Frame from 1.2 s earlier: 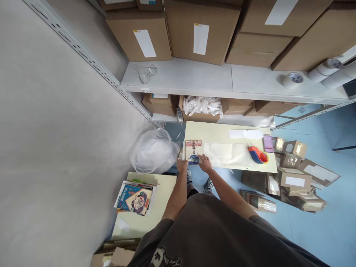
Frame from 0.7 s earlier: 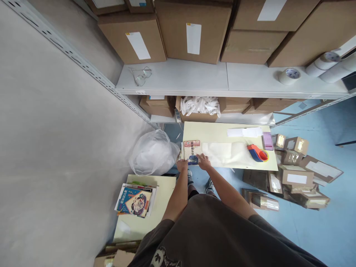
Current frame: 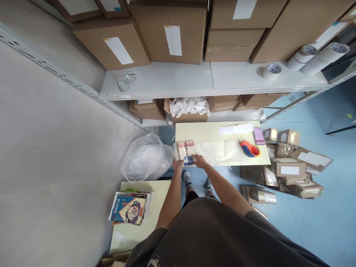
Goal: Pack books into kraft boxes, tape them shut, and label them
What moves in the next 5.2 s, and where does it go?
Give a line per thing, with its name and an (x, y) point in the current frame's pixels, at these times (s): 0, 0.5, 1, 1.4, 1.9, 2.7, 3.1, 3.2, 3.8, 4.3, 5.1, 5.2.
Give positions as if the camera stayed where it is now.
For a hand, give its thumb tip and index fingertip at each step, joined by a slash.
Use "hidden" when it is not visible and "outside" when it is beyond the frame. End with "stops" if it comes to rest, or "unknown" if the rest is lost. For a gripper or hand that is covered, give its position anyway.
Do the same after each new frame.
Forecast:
book with red and cream cover: (186, 153) (194, 149) (204, 152) (204, 149) (195, 148) (202, 149) (202, 149) (202, 149) (190, 140) (180, 131) (183, 133) (183, 133)
white foam wrap sheet: (217, 152) (218, 152) (222, 152) (219, 152) (208, 152) (207, 150) (204, 151) (204, 151) (191, 141) (181, 132) (184, 134) (184, 134)
left hand: (183, 160)/(181, 158) (197, 159)/(197, 155) (216, 169)/(216, 162) (199, 160)/(199, 156) (191, 156)/(189, 156) (210, 160)/(208, 153) (197, 156)/(195, 151) (195, 158)/(193, 152) (183, 151)/(184, 145) (175, 142)/(173, 137) (176, 159)/(172, 153) (178, 175)/(172, 169)
right hand: (194, 163)/(191, 155) (197, 157)/(196, 151) (220, 157)/(218, 153) (209, 160)/(208, 154) (202, 153)/(201, 151) (214, 159)/(212, 155) (214, 157)/(214, 154) (214, 156)/(213, 152) (199, 142)/(197, 140) (185, 134)/(187, 131) (199, 149)/(197, 141) (200, 156)/(196, 148)

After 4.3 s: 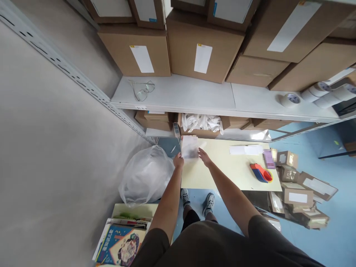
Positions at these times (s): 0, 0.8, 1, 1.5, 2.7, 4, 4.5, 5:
small kraft box with white label: hidden hidden hidden outside outside (241, 194) (227, 171) (233, 173)
left hand: (183, 158)/(181, 151) (188, 181)/(183, 173) (190, 201)/(183, 193) outside outside (213, 202)/(200, 188) (206, 176)/(200, 165) (223, 180)/(215, 172)
right hand: (197, 151)/(197, 147) (215, 171)/(212, 161) (216, 179)/(211, 169) outside unknown

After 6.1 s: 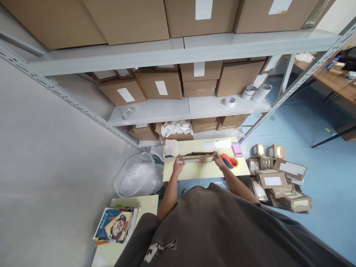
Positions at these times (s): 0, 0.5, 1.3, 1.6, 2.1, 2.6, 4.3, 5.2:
small kraft box with white label: (197, 157) (198, 157) (200, 158) (200, 158) (200, 159) (200, 162) (207, 162) (206, 163)
orange and blue tape dispenser: (229, 161) (229, 161) (229, 161) (229, 161) (229, 161) (229, 161) (229, 158) (213, 159)
left hand: (186, 162)/(181, 154) (189, 161)/(185, 153) (191, 162)/(189, 157) (191, 161)/(185, 148) (194, 159)/(193, 153) (196, 165)/(193, 157) (203, 165)/(199, 157) (205, 166)/(196, 155)

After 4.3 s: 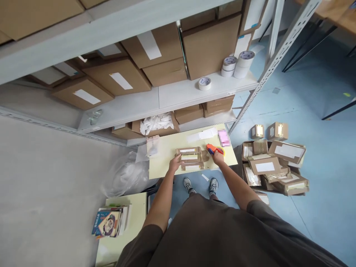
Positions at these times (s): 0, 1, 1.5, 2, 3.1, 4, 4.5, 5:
orange and blue tape dispenser: (214, 151) (192, 157) (192, 157) (191, 156) (194, 155) (191, 156) (191, 154) (194, 154)
left hand: (185, 163)/(181, 154) (185, 164)/(176, 152) (181, 151)/(183, 155) (178, 151)/(180, 153) (170, 154)/(171, 156) unknown
right hand: (211, 154)/(213, 151) (191, 161)/(194, 157) (191, 161)/(194, 158) (190, 159)/(194, 156) (192, 158)/(198, 156) (189, 158)/(196, 156) (189, 158)/(195, 155) (192, 158)/(199, 154)

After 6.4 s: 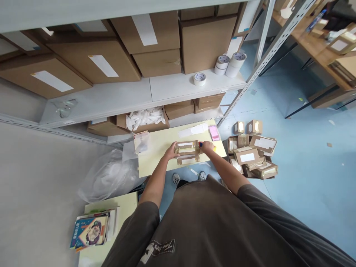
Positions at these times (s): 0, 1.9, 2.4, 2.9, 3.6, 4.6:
small kraft box with white label: (187, 151) hidden (179, 146) (179, 150) stops
orange and blue tape dispenser: (205, 146) (210, 151) stops

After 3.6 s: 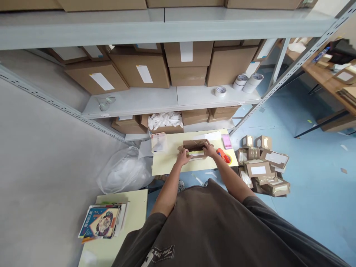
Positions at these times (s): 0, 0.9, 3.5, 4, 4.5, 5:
book with red and cream cover: (159, 142) (159, 142) (158, 143) (160, 143) (158, 144) (157, 130)
white foam wrap sheet: (159, 144) (159, 144) (158, 145) (160, 145) (158, 146) (157, 135)
left hand: (192, 156)/(189, 154) (189, 160)/(191, 158) (161, 153)/(163, 150) unknown

